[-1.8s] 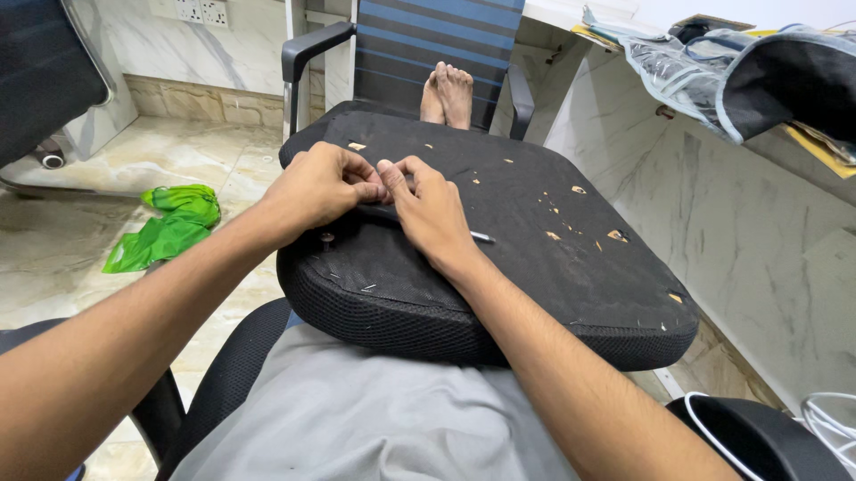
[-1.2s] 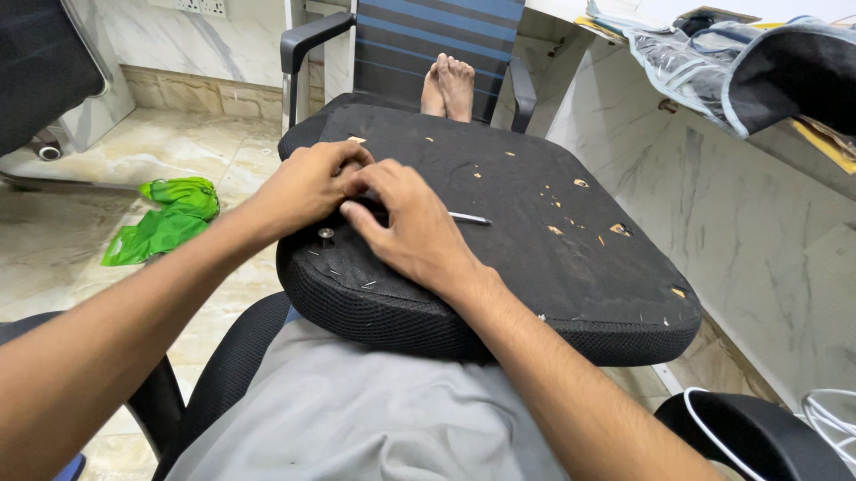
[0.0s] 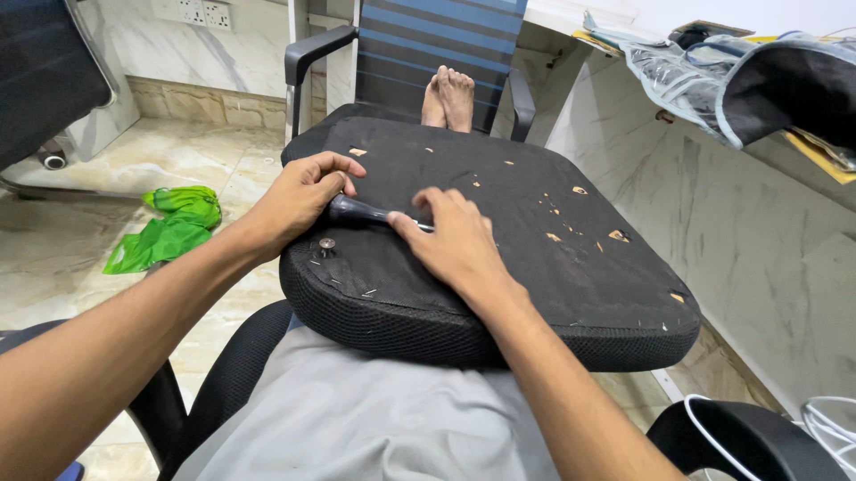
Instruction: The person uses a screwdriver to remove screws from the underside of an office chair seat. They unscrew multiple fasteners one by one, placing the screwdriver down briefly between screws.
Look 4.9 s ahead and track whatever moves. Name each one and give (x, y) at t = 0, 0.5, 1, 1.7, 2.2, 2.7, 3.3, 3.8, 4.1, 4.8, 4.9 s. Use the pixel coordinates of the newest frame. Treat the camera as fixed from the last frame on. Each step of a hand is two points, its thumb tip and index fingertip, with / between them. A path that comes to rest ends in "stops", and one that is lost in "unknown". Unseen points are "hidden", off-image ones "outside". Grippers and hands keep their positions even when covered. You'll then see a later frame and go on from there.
black-handled screwdriver: (391, 218) (459, 126) (388, 103) (347, 115) (316, 118) (330, 115) (310, 120) (315, 119) (324, 122) (312, 118) (301, 118)
left hand: (346, 179)/(361, 180) (299, 190)/(311, 195) (321, 222)/(328, 226) (320, 226)/(326, 227) (325, 228)/(328, 232) (336, 228)/(330, 236) (333, 222)/(325, 224) (334, 220)/(339, 221) (324, 222)/(338, 215) (324, 233)/(331, 230) (324, 240)/(325, 235)
right hand: (394, 217)/(413, 204) (449, 161)/(434, 168) (368, 138)/(353, 139) (335, 153)/(322, 155) (312, 168)/(311, 164) (317, 166)/(324, 168) (308, 176)/(308, 170) (310, 175)/(302, 172) (308, 174)/(294, 177) (312, 181)/(309, 176) (306, 183)/(313, 179)

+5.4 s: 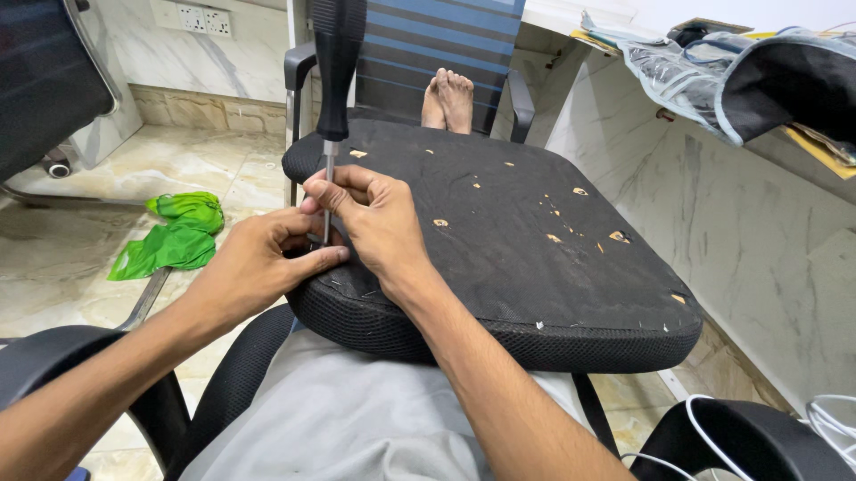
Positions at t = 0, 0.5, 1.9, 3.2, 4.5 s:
black-handled screwdriver: (333, 123) (329, 123) (316, 127) (297, 126) (294, 125)
left hand: (340, 257)/(330, 255) (332, 245)/(333, 236) (323, 239)/(334, 245) (328, 238)/(342, 245) (327, 241)/(340, 238)

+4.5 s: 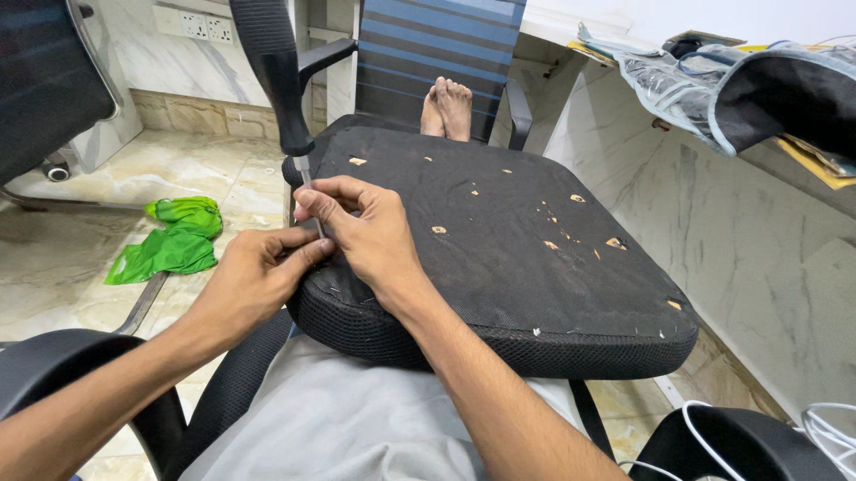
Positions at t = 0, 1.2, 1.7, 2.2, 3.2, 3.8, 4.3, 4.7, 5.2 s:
black-handled screwdriver: (294, 131) (299, 136) (304, 135) (326, 135) (326, 135) (323, 135) (310, 133) (324, 134) (322, 125)
right hand: (304, 196)/(299, 195) (306, 187)/(308, 183) (312, 191)/(307, 186) (318, 186)/(302, 188) (311, 192)/(306, 194) (312, 198)/(316, 196) (302, 157)/(292, 119) (315, 161)/(304, 123) (320, 134)/(301, 106)

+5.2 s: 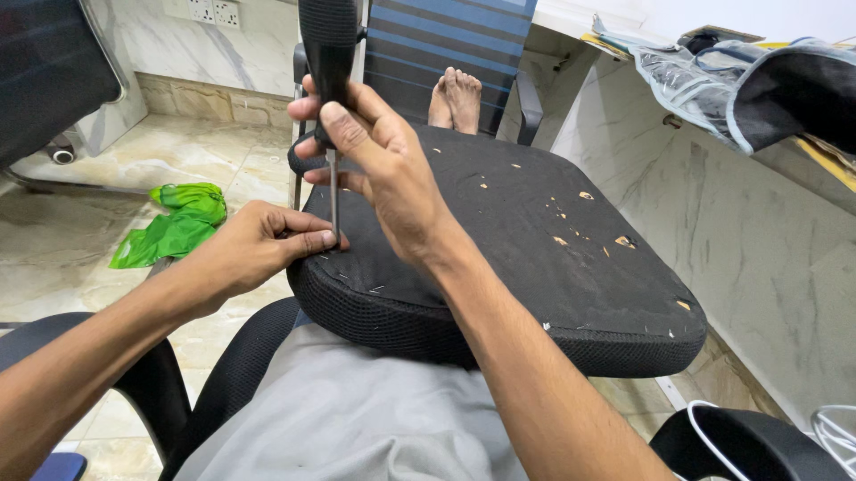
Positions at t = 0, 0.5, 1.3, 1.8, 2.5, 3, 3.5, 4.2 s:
black-handled screwdriver: (330, 114) (352, 114) (337, 112) (331, 108) (320, 105) (330, 117) (328, 120) (331, 129)
right hand: (328, 123)/(309, 93) (314, 107)/(339, 96) (301, 113)/(319, 96) (311, 119)/(335, 97) (289, 103)/(305, 78) (296, 63)/(300, 32) (282, 52)/(273, 29) (267, 9)/(289, 66)

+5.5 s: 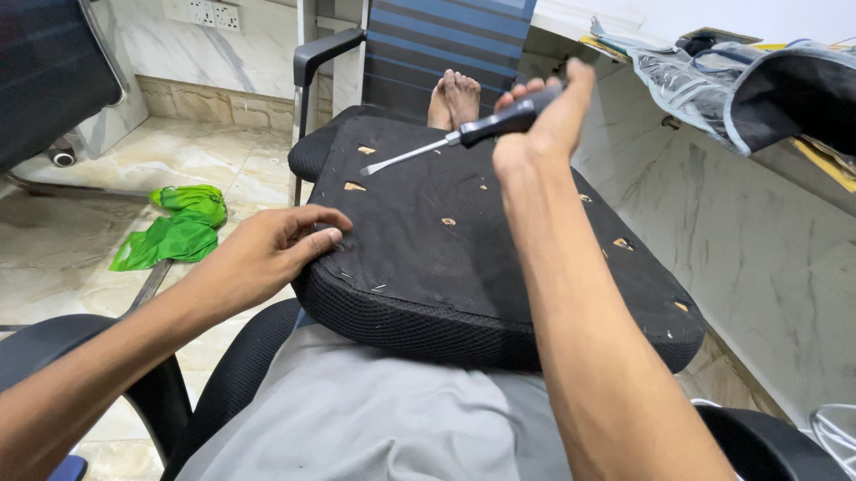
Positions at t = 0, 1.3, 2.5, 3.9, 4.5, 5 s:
black-handled screwdriver: (471, 132) (326, 206) (322, 208) stops
left hand: (335, 238)/(348, 234) (443, 230)/(424, 220) (433, 226)/(417, 220) (422, 236)/(416, 219) stops
right hand: (581, 61)/(556, 81) (456, 206)/(451, 196) (428, 214)/(450, 215) (439, 202)/(442, 206) (442, 214)/(438, 208) (439, 208)/(445, 204)

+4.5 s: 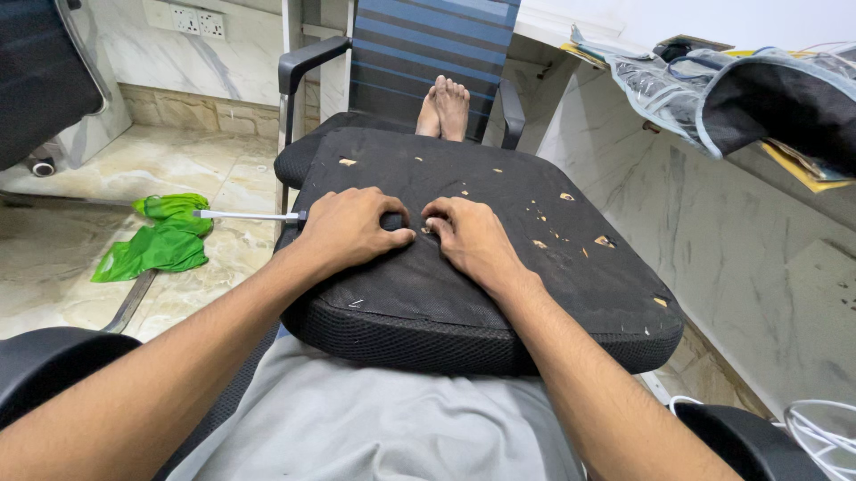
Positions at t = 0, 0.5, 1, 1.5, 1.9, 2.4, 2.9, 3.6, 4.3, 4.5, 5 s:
black-handled screwdriver: (302, 216) (303, 217) (303, 215) (303, 216) (303, 216) (303, 216) (297, 216) (249, 206) (259, 210) (263, 214) (453, 101)
black chair seat cushion: (472, 251) (472, 251) (472, 251) (472, 251) (472, 251) (472, 251) (472, 251) (434, 249) (447, 253) stops
small metal screw: (428, 226) (431, 223) (430, 223) (430, 223) (429, 224) (427, 225) (414, 219) (414, 219) (399, 219) (401, 216) hidden
left hand: (410, 241)/(401, 224) (411, 240)/(401, 225) (410, 238)/(401, 221) (410, 240)/(400, 226) (410, 240)/(399, 226) (410, 240)/(399, 226) (405, 231)/(392, 211) (356, 213)/(348, 203) (362, 217)/(354, 203) (374, 179)/(361, 159) (493, 105)/(471, 59)
right hand: (430, 219)/(426, 213) (427, 213)/(433, 209) (424, 225)/(445, 220) (425, 223)/(430, 218) (424, 225)/(442, 219) (427, 222)/(437, 219) (556, 225)/(595, 218) (579, 235)/(610, 254) (404, 218)/(409, 215) (399, 203)/(405, 190) (386, 166)/(383, 160)

